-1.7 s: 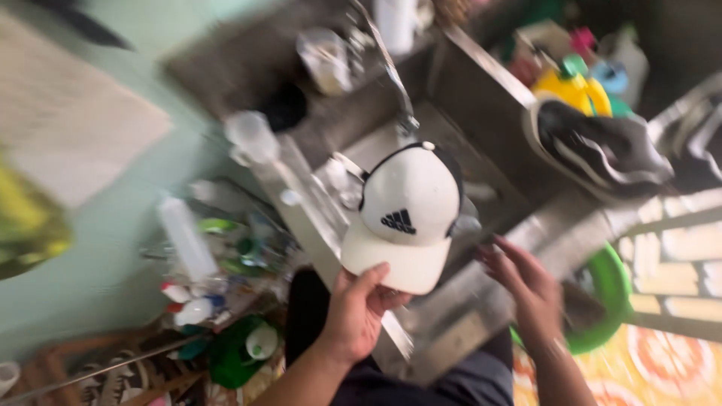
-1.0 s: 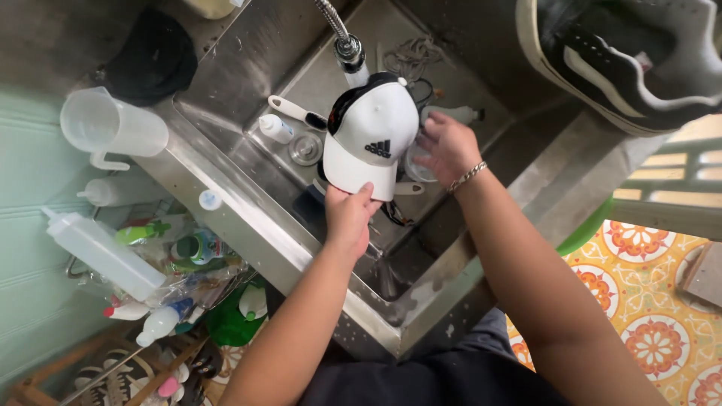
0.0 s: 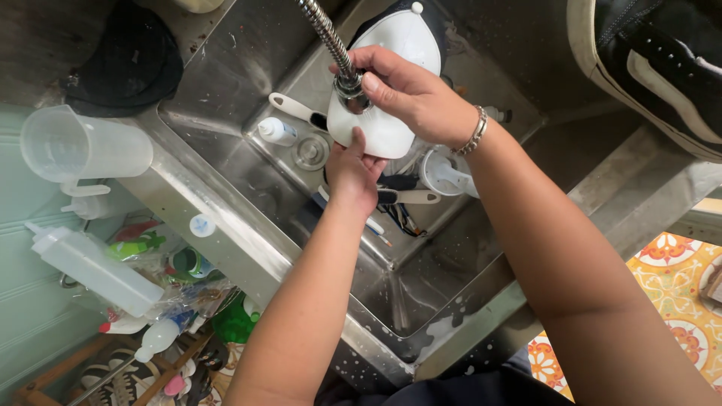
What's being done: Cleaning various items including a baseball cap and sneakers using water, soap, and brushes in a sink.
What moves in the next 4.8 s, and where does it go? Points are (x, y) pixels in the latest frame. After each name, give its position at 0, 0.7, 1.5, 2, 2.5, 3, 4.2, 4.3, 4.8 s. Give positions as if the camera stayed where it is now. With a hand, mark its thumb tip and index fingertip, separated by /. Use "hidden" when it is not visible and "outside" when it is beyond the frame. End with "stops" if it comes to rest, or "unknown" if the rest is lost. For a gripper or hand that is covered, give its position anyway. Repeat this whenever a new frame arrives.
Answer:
white and black Adidas baseball cap: (389, 79) (379, 98) (384, 98) (409, 77) (393, 72) (397, 78) (358, 89) (350, 88) (343, 97)
flexible chrome faucet with spray head: (350, 87) (361, 70) (362, 68) (331, 101) (325, 108) (326, 105) (292, 126) stops
left hand: (356, 128)/(358, 119) (333, 122)/(356, 123) (365, 128)/(371, 118) (383, 127)/(376, 107) (372, 119)/(359, 100) (358, 122)/(368, 110) (332, 118)/(347, 113) (334, 118)/(344, 112) (334, 130)/(321, 126)
right hand: (364, 84)/(339, 72) (383, 51)/(354, 46) (396, 40)/(366, 36) (377, 85)/(339, 66) (371, 107)/(336, 70) (362, 112)/(330, 69) (374, 151)/(378, 80) (367, 158)/(378, 83) (387, 104)/(382, 99)

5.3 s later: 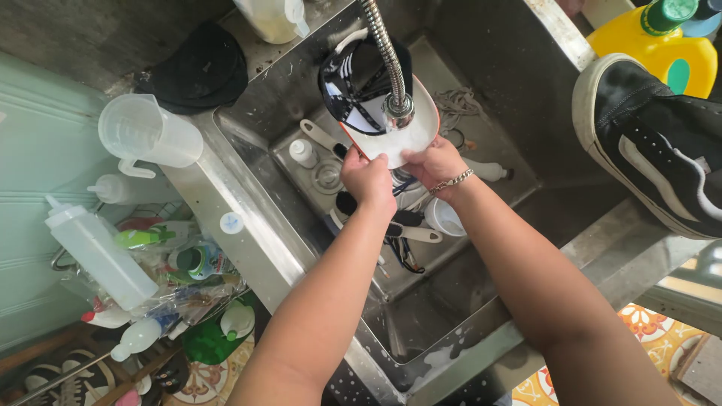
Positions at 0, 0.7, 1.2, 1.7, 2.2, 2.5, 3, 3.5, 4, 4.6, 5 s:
white and black Adidas baseball cap: (376, 99) (389, 84) (395, 93) (391, 91) (390, 90) (397, 93) (383, 74) (395, 88) (394, 119) (378, 190) (381, 245)
left hand: (386, 153)/(372, 133) (382, 147)/(366, 125) (384, 145)/(377, 137) (388, 144)/(385, 128) (386, 126)/(381, 123) (379, 126)/(383, 129) (406, 133)/(385, 127) (370, 124)/(384, 132) (367, 123)/(385, 119) (354, 213)/(360, 195) (328, 278)/(357, 224)
right hand: (405, 150)/(400, 129) (416, 127)/(415, 118) (412, 130)/(416, 126) (431, 131)/(432, 121) (422, 130)/(423, 122) (424, 125)/(428, 129) (414, 132)/(418, 127) (417, 132)/(422, 127) (402, 173)/(395, 149) (470, 95)/(476, 74) (472, 163)/(465, 148)

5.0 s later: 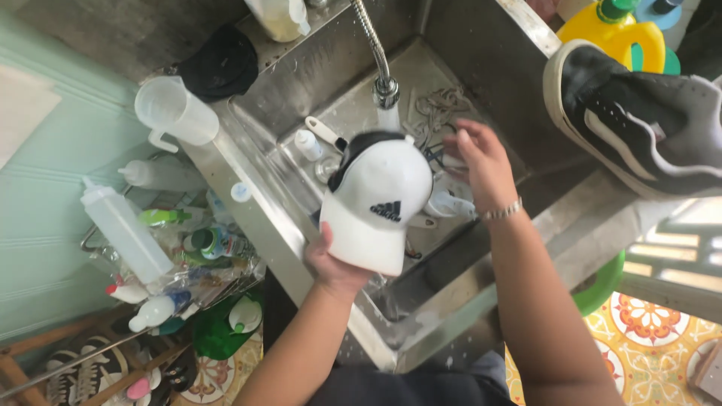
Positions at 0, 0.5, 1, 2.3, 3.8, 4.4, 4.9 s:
white and black Adidas baseball cap: (376, 201) (398, 197) (425, 205) (333, 334) (325, 377) (327, 383) (331, 392)
white round-headed scrub brush: (451, 205) hidden hidden (440, 225) (395, 368) (393, 397) (400, 398)
left hand: (328, 224)/(356, 186) (341, 236)/(370, 203) (367, 250)/(374, 218) (291, 342)/(322, 313) outside/(362, 394) outside outside
right hand: (461, 136)/(457, 125) (456, 212)/(426, 200) (462, 225)/(444, 206) (443, 211)/(447, 203) (405, 390)/(405, 362) (411, 402)/(417, 381) outside/(417, 393)

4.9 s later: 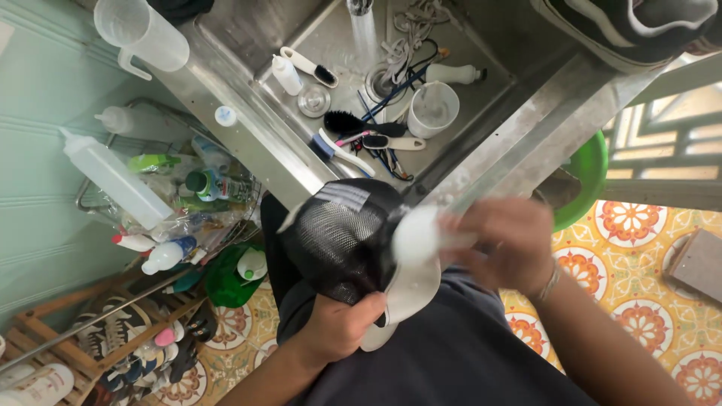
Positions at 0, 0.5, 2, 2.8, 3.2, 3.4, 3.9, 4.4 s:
white and black Adidas baseball cap: (355, 254) (364, 256) (358, 253) (363, 255) (362, 255) (359, 251) (364, 175) (360, 75)
white round-headed scrub brush: (426, 237) (452, 215) (425, 259) (443, 258) (450, 219) (445, 227) (510, 138) (510, 131)
left hand: (383, 295)/(395, 275) (386, 300)/(399, 275) (386, 302)/(398, 285) (389, 312)/(400, 296) (381, 305)/(391, 294) (380, 305)/(393, 292) (365, 183)/(378, 162) (363, 71)/(367, 70)
right hand: (440, 247)/(446, 219) (449, 244)/(454, 215) (453, 254)/(452, 233) (457, 253)/(467, 224) (447, 256)/(454, 228) (454, 248)/(460, 227) (500, 156)/(519, 139) (503, 147)/(524, 129)

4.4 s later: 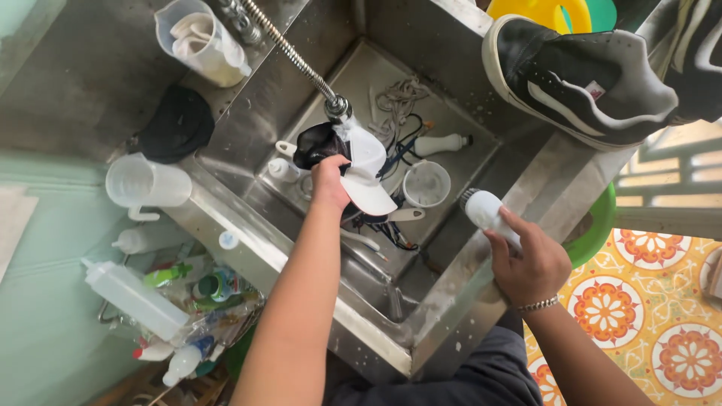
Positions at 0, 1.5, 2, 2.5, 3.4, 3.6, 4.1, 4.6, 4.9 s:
white and black Adidas baseball cap: (344, 164) (343, 300) (341, 325) (371, 328) (378, 329) (378, 330) (403, 302) (389, 313) (386, 321)
white round-headed scrub brush: (490, 214) (429, 204) (445, 239) (419, 351) (403, 383) (436, 334) (409, 373) (452, 344) (447, 369)
left hand: (346, 161)/(350, 157) (308, 304)/(329, 284) (324, 347)/(328, 304) (346, 315)/(369, 295) (346, 318)/(373, 297) (348, 320)/(384, 291) (423, 364)/(428, 328) (374, 374)/(390, 309) (360, 392)/(379, 308)
right hand: (487, 229)/(503, 213) (436, 206)/(434, 201) (460, 247)/(457, 223) (426, 334)/(436, 315) (430, 356)/(435, 342) (439, 327)/(448, 312) (436, 360)/(437, 339) (445, 345)/(451, 329) (445, 361)/(452, 344)

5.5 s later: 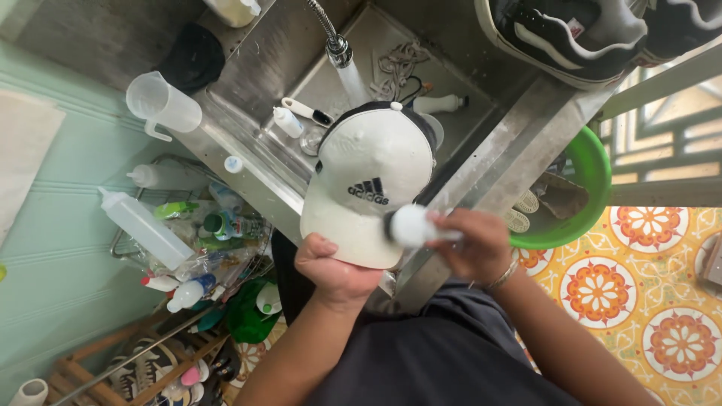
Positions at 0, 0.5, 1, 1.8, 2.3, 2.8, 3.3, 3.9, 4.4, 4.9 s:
white and black Adidas baseball cap: (369, 183) (351, 151) (328, 136) (325, 70) (338, 63) (339, 34) (355, 76) (359, 86) (352, 80) (349, 63)
white round-headed scrub brush: (417, 227) (403, 191) (419, 112) (391, 39) stops
flexible chrome faucet with spray head: (340, 51) (340, 51) (340, 51) outside (299, 26) (308, 22) (312, 22) (316, 19) (318, 21) (312, 31)
left hand: (328, 244)/(351, 181) (313, 214)/(331, 155) (306, 175)/(315, 131) (323, 90)/(324, 83) (321, 80)/(328, 62) (326, 68)/(329, 59) (327, 86)/(339, 88) (342, 99)/(348, 98) (351, 78)/(343, 69) (328, 73)/(333, 60)
right hand: (428, 239)/(433, 218) (409, 216)/(415, 196) (426, 125)/(423, 115) (339, 3)/outside (325, 16)/(301, 13) outside/(312, 9) outside/(319, 4) outside outside/(314, 2) (335, 55)/(308, 9)

